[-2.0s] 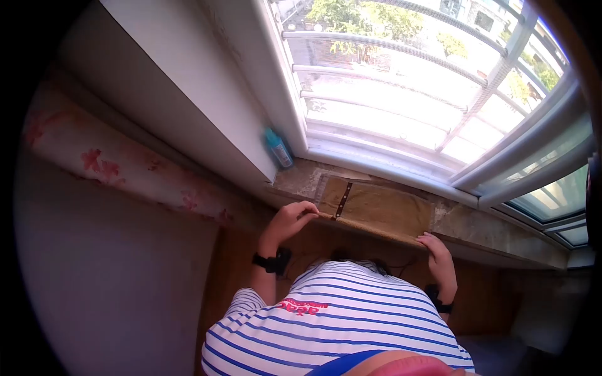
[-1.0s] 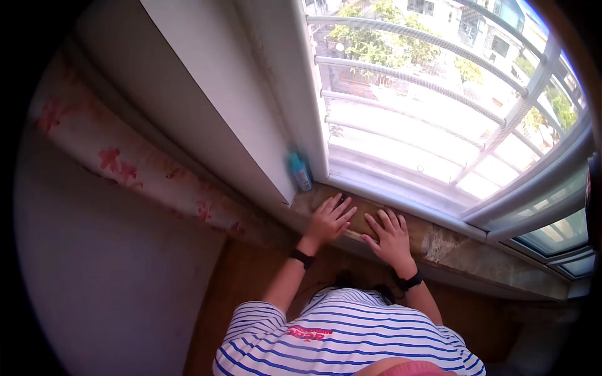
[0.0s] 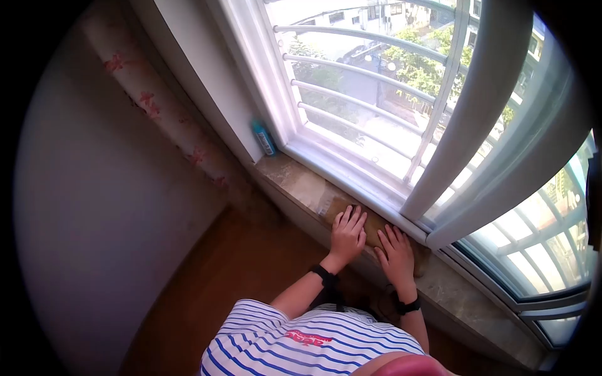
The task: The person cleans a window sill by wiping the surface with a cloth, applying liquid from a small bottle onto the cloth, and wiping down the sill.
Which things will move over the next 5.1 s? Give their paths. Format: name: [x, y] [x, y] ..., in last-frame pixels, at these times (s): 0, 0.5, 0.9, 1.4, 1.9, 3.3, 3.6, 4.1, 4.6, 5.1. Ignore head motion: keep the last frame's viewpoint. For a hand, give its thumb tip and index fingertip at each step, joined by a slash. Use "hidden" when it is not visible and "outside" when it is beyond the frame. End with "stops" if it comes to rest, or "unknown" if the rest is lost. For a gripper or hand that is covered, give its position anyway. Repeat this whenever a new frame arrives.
brown cloth: [373, 228] [373, 229] [373, 227] [412, 255] [464, 293] [493, 315] [494, 314] [492, 314] [483, 304] [483, 309]
left hand: [361, 229]/[364, 213] [360, 228]/[363, 213] [361, 229]/[364, 213] [404, 258]/[404, 238] [457, 294]/[459, 276] [488, 317]/[495, 306] [488, 316]/[494, 305] [485, 315]/[492, 303] [471, 304]/[483, 286] [473, 305]/[484, 286]
right hand: [376, 249]/[380, 231] [377, 248]/[380, 231] [376, 249]/[379, 231] [411, 273]/[418, 254] [465, 307]/[472, 292] [490, 326]/[500, 313] [490, 325]/[500, 312] [490, 326]/[499, 313] [480, 318]/[486, 305] [480, 319]/[488, 307]

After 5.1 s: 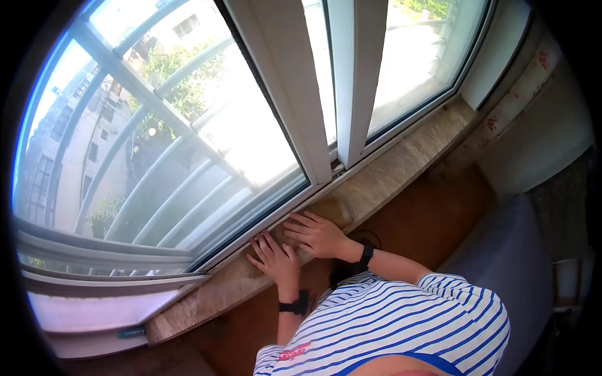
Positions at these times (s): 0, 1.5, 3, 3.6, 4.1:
brown cloth: [292, 235] [431, 128] [271, 363] [215, 375] outside
left hand: [282, 245]/[263, 230] [425, 149]/[424, 133] [281, 365]/[271, 367] outside outside
right hand: [299, 245]/[287, 232] [439, 129]/[439, 113] [271, 354]/[259, 355] [216, 366]/[210, 367] [200, 372]/[200, 371]

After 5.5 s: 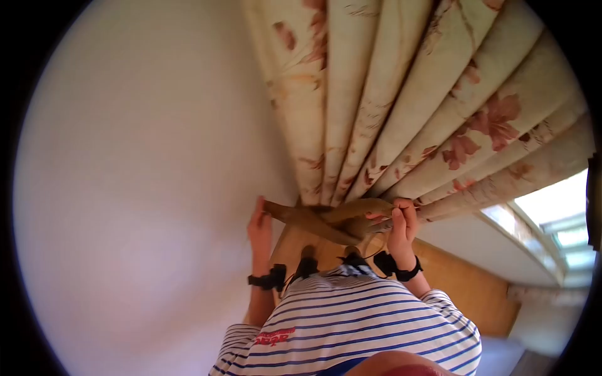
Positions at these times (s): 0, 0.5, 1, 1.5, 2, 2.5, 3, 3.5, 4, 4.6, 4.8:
brown cloth: [329, 222] [356, 209] [376, 247] [450, 285] [514, 224] [508, 213] [530, 237] [540, 252] [548, 262] [556, 279] [558, 281]
left hand: [273, 214]/[263, 198] [331, 173]/[331, 164] [345, 224]/[338, 223] [422, 257]/[423, 251] [502, 220]/[507, 206] [495, 224]/[506, 206] [521, 249]/[531, 235] [531, 258]/[541, 250] [545, 267]/[550, 263] [552, 284]/[556, 281] [553, 287]/[558, 284]
right hand: [394, 207]/[388, 204] [385, 214]/[386, 210] [426, 259]/[423, 256] [481, 309]/[477, 305] [520, 233]/[528, 231] [499, 219]/[505, 210] [522, 244]/[527, 236] [534, 262]/[540, 252] [544, 269]/[546, 264] [553, 284]/[555, 281] [554, 286]/[555, 283]

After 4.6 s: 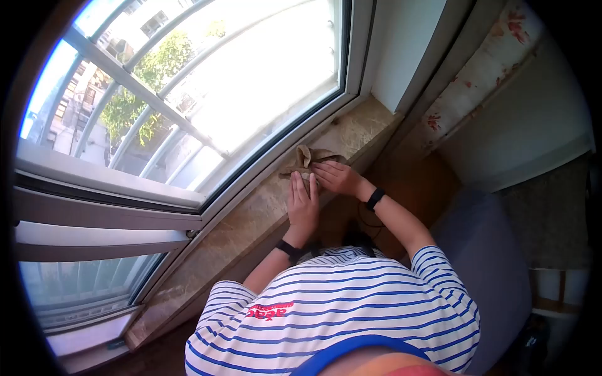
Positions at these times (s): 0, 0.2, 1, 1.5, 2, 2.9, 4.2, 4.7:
brown cloth: [310, 162] [340, 133] [362, 136] [259, 204] [262, 225] [199, 255] [198, 287] [230, 250]
left hand: [310, 192]/[309, 173] [343, 166]/[342, 146] [350, 173]/[350, 148] [202, 232]/[202, 220] [226, 257]/[219, 250] [145, 280]/[142, 267] [159, 290]/[153, 291] [211, 293]/[206, 290]
right hand: [321, 179]/[313, 172] [350, 153]/[345, 146] [368, 152]/[364, 139] [308, 174]/[299, 171] [297, 183]/[299, 171] [219, 165]/[231, 148] [239, 240]/[226, 229] [296, 223]/[285, 220]

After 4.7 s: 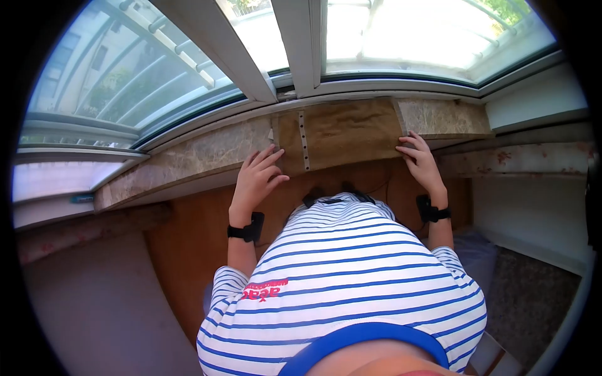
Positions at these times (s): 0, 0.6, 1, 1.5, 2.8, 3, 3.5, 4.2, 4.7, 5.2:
brown cloth: [339, 134] [343, 129] [339, 129] [349, 133] [367, 127] [355, 127] [211, 158] [120, 193] [99, 202] [100, 202]
left hand: [280, 169]/[275, 163] [283, 120]/[279, 113] [279, 120]/[277, 113] [271, 127]/[273, 118] [367, 140]/[358, 115] [357, 145]/[349, 121] [211, 176]/[205, 155] [123, 204]/[116, 193] [103, 209]/[98, 200] [102, 212]/[98, 203]
right hand: [409, 150]/[403, 141] [389, 104]/[390, 100] [388, 108]/[390, 98] [413, 110]/[409, 101] [385, 128]/[382, 110] [371, 129]/[370, 110] [230, 157]/[233, 136] [126, 196]/[122, 181] [97, 202]/[92, 191] [76, 201]/[78, 195]

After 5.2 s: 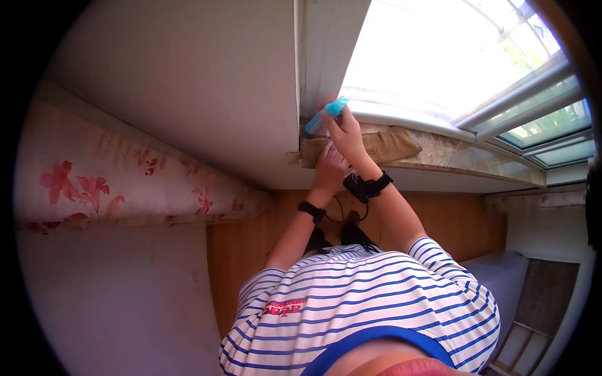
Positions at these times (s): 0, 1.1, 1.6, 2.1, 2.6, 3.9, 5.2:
brown cloth: [367, 148] [381, 155] [381, 155] [381, 155] [381, 155] [381, 155] [408, 157]
small turquoise bottle: [325, 116] [407, 147] [412, 148] [427, 156] [422, 156] [411, 131] [305, 116]
left hand: [357, 165]/[356, 147] [410, 111]/[405, 132] [425, 117]/[421, 123] [450, 134]/[438, 134] [441, 134]/[436, 135] [415, 142]/[405, 122] [317, 139]/[304, 130]
right hand: [324, 111]/[327, 104] [417, 107]/[401, 126] [424, 112]/[404, 127] [445, 129]/[424, 133] [435, 130]/[415, 136] [429, 125]/[400, 129] [405, 151]/[413, 142]

